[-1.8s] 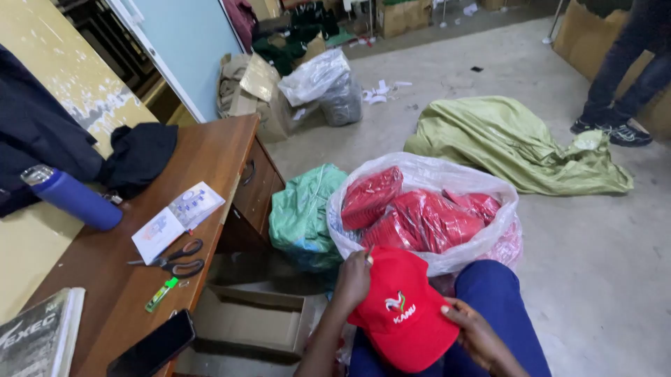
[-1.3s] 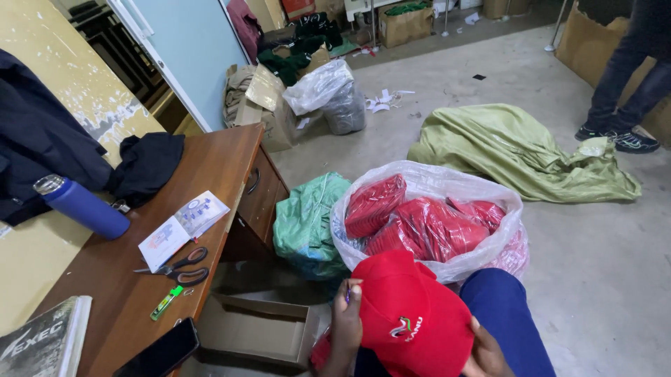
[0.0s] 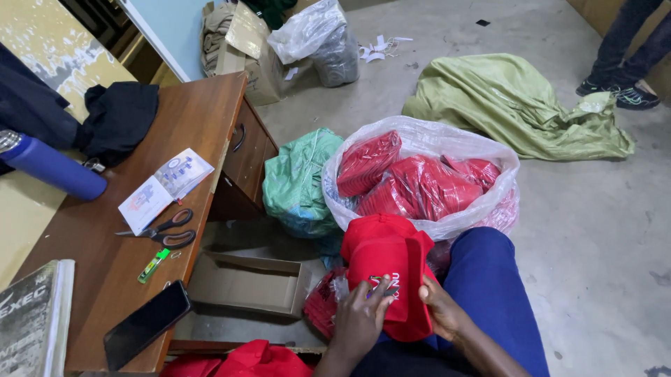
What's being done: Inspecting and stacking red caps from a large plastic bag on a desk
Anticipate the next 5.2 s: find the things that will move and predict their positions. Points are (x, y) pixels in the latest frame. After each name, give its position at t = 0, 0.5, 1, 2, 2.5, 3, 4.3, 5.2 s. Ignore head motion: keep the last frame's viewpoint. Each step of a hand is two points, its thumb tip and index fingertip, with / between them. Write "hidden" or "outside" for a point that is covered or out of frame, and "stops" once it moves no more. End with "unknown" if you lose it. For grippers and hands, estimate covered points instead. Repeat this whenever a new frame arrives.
small purple thread snips: (384, 292) (381, 291) (386, 291) (386, 288) (390, 300) (386, 295) (391, 303) (389, 304)
right hand: (422, 290)/(393, 268) (418, 295)/(394, 273) (417, 294)/(394, 275) (420, 291)/(394, 272) (416, 288)/(393, 277) (416, 290)/(397, 280) (417, 276)/(396, 266) (422, 282)/(393, 275)

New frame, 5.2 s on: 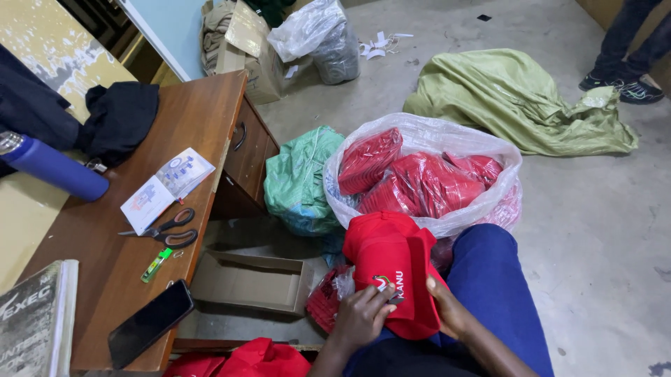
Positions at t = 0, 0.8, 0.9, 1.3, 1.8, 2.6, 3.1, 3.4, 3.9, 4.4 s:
small purple thread snips: (392, 301) (374, 296) (374, 294) stops
left hand: (393, 306)/(395, 286) (374, 301)/(380, 281) (372, 299)/(378, 280) stops
right hand: (425, 279)/(396, 272) (434, 299)/(388, 271) (433, 301)/(395, 272) (433, 302)/(390, 273) (433, 298)/(400, 274) (428, 360)/(387, 321) (436, 320)/(404, 295) (436, 301)/(396, 276) (436, 301)/(402, 277) (439, 301)/(405, 279)

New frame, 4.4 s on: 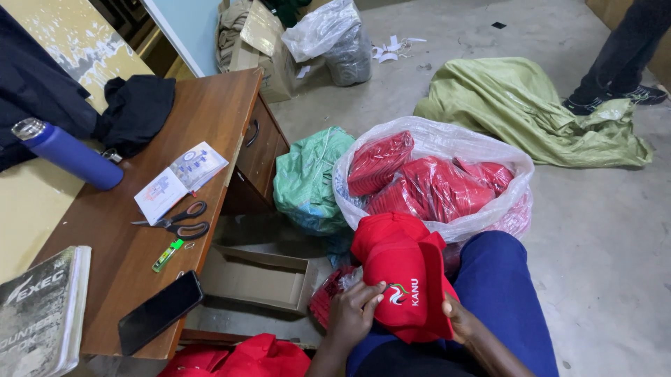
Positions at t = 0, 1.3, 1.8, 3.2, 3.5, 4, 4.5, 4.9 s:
red KANU cap: (406, 285) (404, 283) (405, 284) (405, 284) (404, 284) (404, 282) (452, 239) (441, 233)
small purple thread snips: (377, 293) (394, 300) (393, 300) (393, 299) (394, 295) (390, 301) (392, 288) (379, 277)
left hand: (379, 296)/(385, 283) (392, 305)/(398, 289) (389, 303)/(400, 296) (393, 302)/(402, 289) (395, 300)/(398, 283) (401, 299)/(407, 282) (388, 296)/(396, 261) (376, 278)/(377, 251)
right hand: (447, 306)/(412, 282) (432, 293)/(409, 271) (431, 294)/(408, 272) (431, 293)/(412, 271) (434, 291)/(412, 271) (437, 294)/(412, 274) (511, 253)/(487, 233) (498, 246)/(483, 237)

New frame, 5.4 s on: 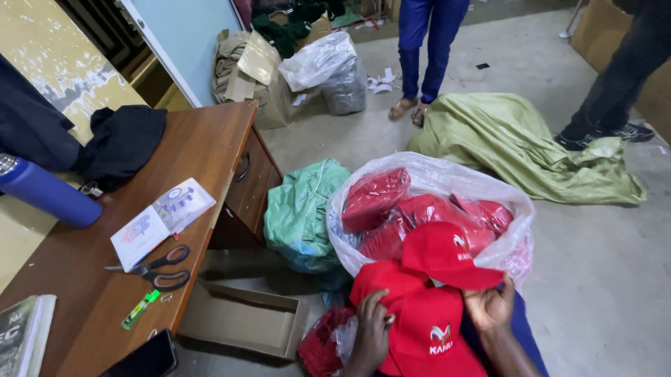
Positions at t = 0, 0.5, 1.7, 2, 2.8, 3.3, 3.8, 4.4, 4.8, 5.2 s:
red KANU cap: (446, 254) (396, 235) stops
red KANU cap: (432, 333) (421, 325) (405, 365) (414, 367) (438, 364) (423, 338) (415, 356) (413, 359) (415, 364) (412, 357)
stack of red caps: (384, 288) (380, 275) (405, 326) (405, 326) (392, 322) (383, 319) stops
small purple thread snips: hidden hidden hidden hidden (362, 326) (360, 340) (395, 368) stops
left hand: (388, 316)/(388, 315) (379, 310)/(379, 316) (352, 330)/(357, 319) (364, 332)/(368, 331) (386, 333)/(374, 316) (372, 327)/(367, 319) outside/(395, 344) outside/(387, 349) outside/(390, 349) (390, 375)/(396, 347)
right hand: (505, 272)/(492, 258) (410, 259)/(407, 259) (446, 336)/(439, 313) (461, 334)/(459, 348) (476, 328)/(451, 331) (478, 362)/(442, 327) outside/(428, 331) outside/(419, 335) outside/(425, 333) outside/(426, 333)

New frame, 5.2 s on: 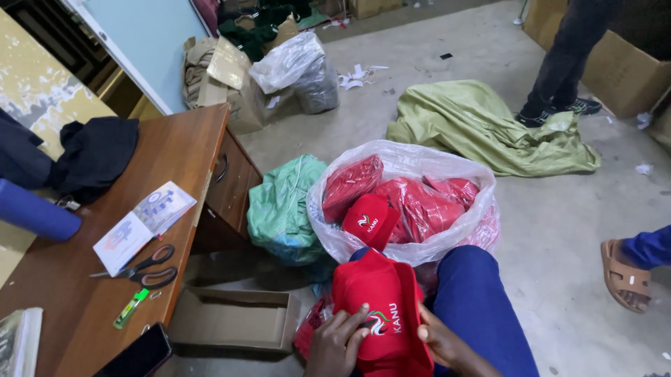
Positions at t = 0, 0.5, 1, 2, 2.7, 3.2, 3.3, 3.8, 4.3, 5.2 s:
small purple thread snips: (366, 325) (368, 326) (366, 319) (376, 332) (374, 333) (388, 335) (388, 334) stops
left hand: (364, 329)/(367, 305) (366, 332)/(369, 310) (359, 328)/(365, 309) (374, 338)/(377, 317) (368, 336)/(375, 316) (387, 344)/(385, 320) (387, 343)/(386, 319) (390, 341)/(383, 318) (389, 340)/(383, 317) (386, 337)/(387, 317)
right hand: (420, 330)/(393, 291) (423, 334)/(393, 288) (424, 333)/(400, 290) (415, 320)/(387, 293) (415, 323)/(387, 294) (413, 305)/(390, 289) stops

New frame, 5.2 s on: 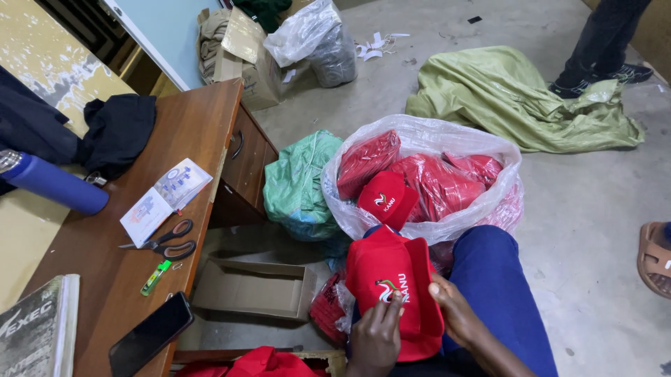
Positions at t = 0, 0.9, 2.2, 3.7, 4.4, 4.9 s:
red KANU cap: (394, 288) (394, 290) (394, 293) (394, 291) (407, 286) (429, 187)
small purple thread snips: (398, 306) (399, 305) (397, 303) (384, 304) (337, 307) (383, 297)
left hand: (400, 312)/(401, 293) (398, 311)/(398, 290) (395, 312)/(397, 291) (389, 304)/(388, 282) (344, 291)/(349, 272) (377, 305)/(385, 276)
right hand: (430, 286)/(407, 270) (430, 295)/(403, 278) (431, 306)/(403, 281) (430, 303)/(409, 276) (450, 281)/(419, 274) (458, 208)/(456, 195)

